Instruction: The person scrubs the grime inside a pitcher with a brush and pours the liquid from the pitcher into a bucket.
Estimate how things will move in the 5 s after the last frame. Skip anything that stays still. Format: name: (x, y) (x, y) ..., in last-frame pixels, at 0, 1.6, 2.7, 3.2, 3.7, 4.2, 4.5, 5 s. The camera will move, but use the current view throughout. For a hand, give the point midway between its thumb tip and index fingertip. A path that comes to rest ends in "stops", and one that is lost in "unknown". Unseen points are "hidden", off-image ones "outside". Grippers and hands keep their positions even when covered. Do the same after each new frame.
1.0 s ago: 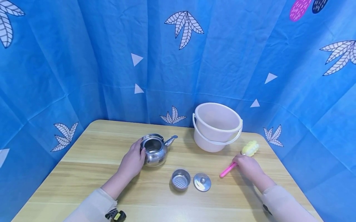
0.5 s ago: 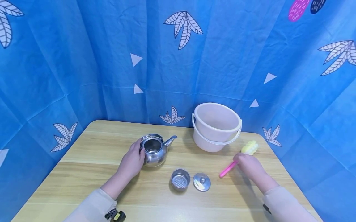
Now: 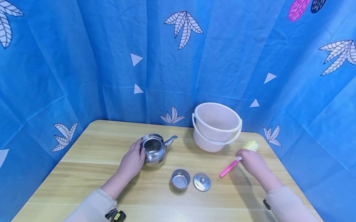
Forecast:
right hand: (237, 160) (228, 152) (213, 147) (205, 147) (193, 149) (185, 149) (180, 147) (176, 145)

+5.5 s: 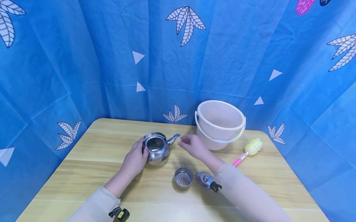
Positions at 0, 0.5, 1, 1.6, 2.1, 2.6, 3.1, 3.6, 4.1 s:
right hand: (177, 142) (174, 144) (171, 145) (169, 144) (167, 143) stops

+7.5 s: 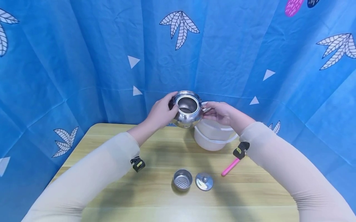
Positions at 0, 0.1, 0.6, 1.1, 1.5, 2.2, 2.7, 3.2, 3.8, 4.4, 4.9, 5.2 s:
stainless steel teapot pitcher: (187, 109) (189, 108) (197, 103) (204, 101) (207, 101) (211, 103) (212, 104) (214, 106) (216, 106) (217, 106) stops
left hand: (175, 97) (178, 96) (187, 92) (193, 91) (196, 90) (200, 95) (201, 96) (203, 99) (205, 101) (207, 103) stops
right hand: (201, 107) (204, 106) (213, 102) (219, 100) (221, 99) (224, 100) (224, 101) (227, 103) (229, 104) (231, 105) stops

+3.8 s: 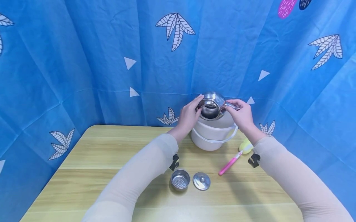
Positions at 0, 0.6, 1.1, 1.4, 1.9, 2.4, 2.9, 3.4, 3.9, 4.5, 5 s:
stainless steel teapot pitcher: (211, 106) (213, 106) (214, 106) (214, 106) (214, 106) (215, 106) (215, 105) (215, 104) (216, 102) stops

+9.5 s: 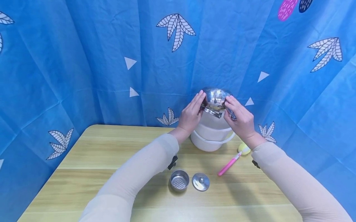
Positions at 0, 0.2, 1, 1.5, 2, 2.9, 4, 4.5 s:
stainless steel teapot pitcher: (215, 102) (215, 103) (213, 102) (213, 103) (211, 103) (207, 107) (196, 116) (188, 122)
left hand: (201, 102) (202, 103) (201, 103) (201, 103) (200, 103) (196, 107) (186, 114) (179, 119)
right hand: (224, 106) (224, 107) (223, 106) (224, 105) (223, 106) (219, 110) (208, 118) (200, 123)

